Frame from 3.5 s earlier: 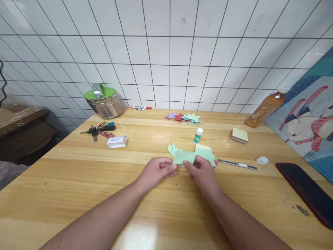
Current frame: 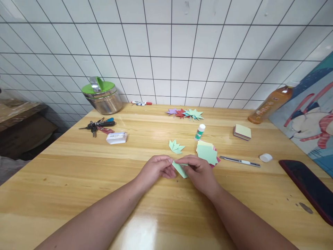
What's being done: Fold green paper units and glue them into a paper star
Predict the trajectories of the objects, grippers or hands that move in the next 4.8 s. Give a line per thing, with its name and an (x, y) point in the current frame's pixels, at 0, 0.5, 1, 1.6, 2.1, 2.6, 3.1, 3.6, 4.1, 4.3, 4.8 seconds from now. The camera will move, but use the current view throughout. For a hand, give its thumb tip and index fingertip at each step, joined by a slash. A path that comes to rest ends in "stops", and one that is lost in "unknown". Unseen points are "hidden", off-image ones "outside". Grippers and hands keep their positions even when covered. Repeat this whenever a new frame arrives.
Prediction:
left hand: (175, 159)/(176, 169) (175, 161)/(174, 168) (175, 161)/(174, 168) (175, 162)/(173, 171) (176, 162)/(174, 170) (175, 163)/(174, 169) (176, 165)/(175, 170) (176, 167)/(175, 172) (174, 164)/(174, 169) (172, 163)/(172, 167) (175, 163)/(175, 162)
right hand: (183, 165)/(175, 162) (185, 167)/(174, 165) (186, 168)/(173, 166) (185, 167)/(175, 166) (185, 167)/(176, 166) (180, 163)/(179, 171) (180, 165)/(177, 170) (180, 166)/(177, 171) (183, 164)/(180, 170) (186, 163)/(184, 167) (183, 162)/(181, 165)

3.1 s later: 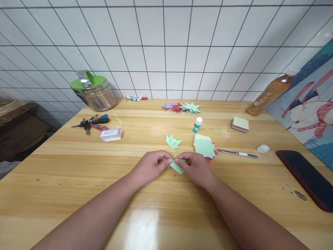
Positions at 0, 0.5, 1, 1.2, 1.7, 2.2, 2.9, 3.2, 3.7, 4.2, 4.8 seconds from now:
green origami paper piece: (177, 167) (177, 168) (176, 166) (177, 165) (175, 162) (174, 161) (176, 170) (176, 172) (175, 172) (177, 167) (175, 164)
left hand: (172, 160)/(172, 165) (173, 162)/(172, 166) (170, 159)/(171, 164) (168, 158)/(169, 163) (172, 158)/(172, 157) (176, 161)/(175, 172) (180, 169)/(176, 182) (180, 172)/(176, 184) (181, 171)/(176, 183) (180, 170)/(175, 178) (180, 167)/(177, 175)
right hand: (177, 160)/(174, 165) (177, 161)/(174, 166) (179, 159)/(178, 164) (183, 157)/(181, 162) (180, 157)/(178, 159) (179, 156)/(175, 150) (178, 156)/(175, 156) (178, 158)/(177, 160) (179, 156)/(176, 159) (183, 151)/(178, 149) (180, 153)/(178, 154)

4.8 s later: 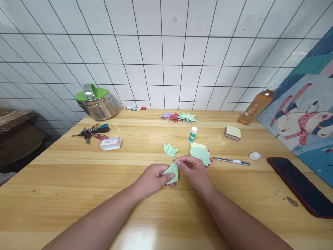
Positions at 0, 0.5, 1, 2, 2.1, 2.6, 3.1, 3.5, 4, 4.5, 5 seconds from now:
green origami paper piece: (172, 172) (173, 173) (173, 173) (171, 178) (171, 178) (173, 178) (169, 166) (170, 165) (167, 161) (172, 159) (172, 158)
left hand: (177, 175)/(174, 183) (175, 175)/(174, 184) (175, 175)/(174, 184) (174, 171)/(171, 181) (174, 172)/(171, 181) (175, 174)/(170, 184) (171, 165)/(170, 171) (173, 167)/(171, 170) (170, 165)/(170, 168) (172, 165)/(174, 173) (170, 165)/(169, 176)
right hand: (177, 161)/(175, 162) (178, 162)/(177, 163) (177, 161)/(175, 160) (176, 163)/(174, 163) (176, 163)/(175, 164) (176, 162)/(177, 164) (172, 166)/(174, 168) (174, 166)/(176, 161) (174, 171)/(169, 170) (175, 164)/(177, 165) (174, 165)/(178, 154)

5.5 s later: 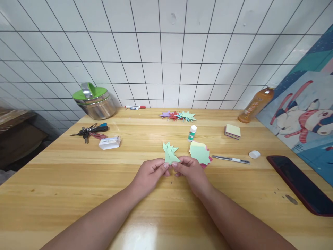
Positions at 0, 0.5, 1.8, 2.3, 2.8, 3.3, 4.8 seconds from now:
green origami paper piece: (171, 158) (168, 156) (173, 163) (174, 162) (175, 166) (172, 161) (167, 171)
left hand: (169, 164)/(169, 175) (166, 161)/(168, 170) (168, 164)/(167, 172) (169, 165)/(171, 169) (169, 170)/(167, 176) (168, 165)/(167, 170) (169, 164)/(160, 174)
right hand: (173, 163)/(174, 167) (174, 161)/(170, 162) (176, 159)/(177, 164) (178, 157)/(179, 162) (178, 158)/(180, 166) (177, 159)/(179, 166) (172, 166)/(166, 163)

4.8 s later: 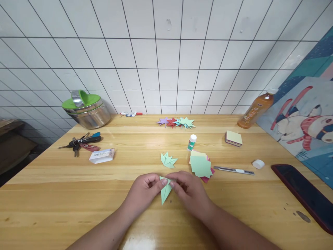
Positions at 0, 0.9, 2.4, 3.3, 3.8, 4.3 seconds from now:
left hand: (168, 181)/(158, 192) (166, 184)/(169, 183) (167, 183)/(168, 178) (167, 186)/(168, 189) (169, 186)/(168, 190) (165, 179)/(166, 182)
right hand: (172, 183)/(165, 179) (170, 184)/(172, 185) (176, 182)/(171, 180) (171, 185)/(169, 184) stops

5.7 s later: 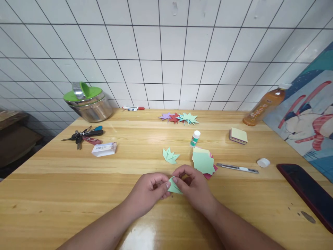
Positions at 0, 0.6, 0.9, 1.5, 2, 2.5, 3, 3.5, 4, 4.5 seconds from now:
green origami paper piece: (174, 186) (172, 187) (171, 186) (171, 187) (171, 185) (173, 190) (170, 181) (175, 182) (171, 171) (172, 172)
left hand: (172, 183)/(171, 191) (170, 180)/(169, 187) (168, 176)/(168, 187) (169, 178)/(169, 186) (168, 179)/(168, 186) (171, 183)/(170, 190) (168, 179)/(167, 186) (172, 183)/(168, 195) (167, 175)/(168, 182) (169, 178)/(167, 184)
right hand: (174, 178)/(174, 178) (176, 180)/(172, 183) (177, 181)/(171, 185) (177, 181)/(170, 185) (172, 179)/(170, 181) (174, 180)/(176, 189) (171, 181)/(175, 184) (175, 178)/(178, 183) (176, 186)/(168, 182) (173, 185)/(172, 186)

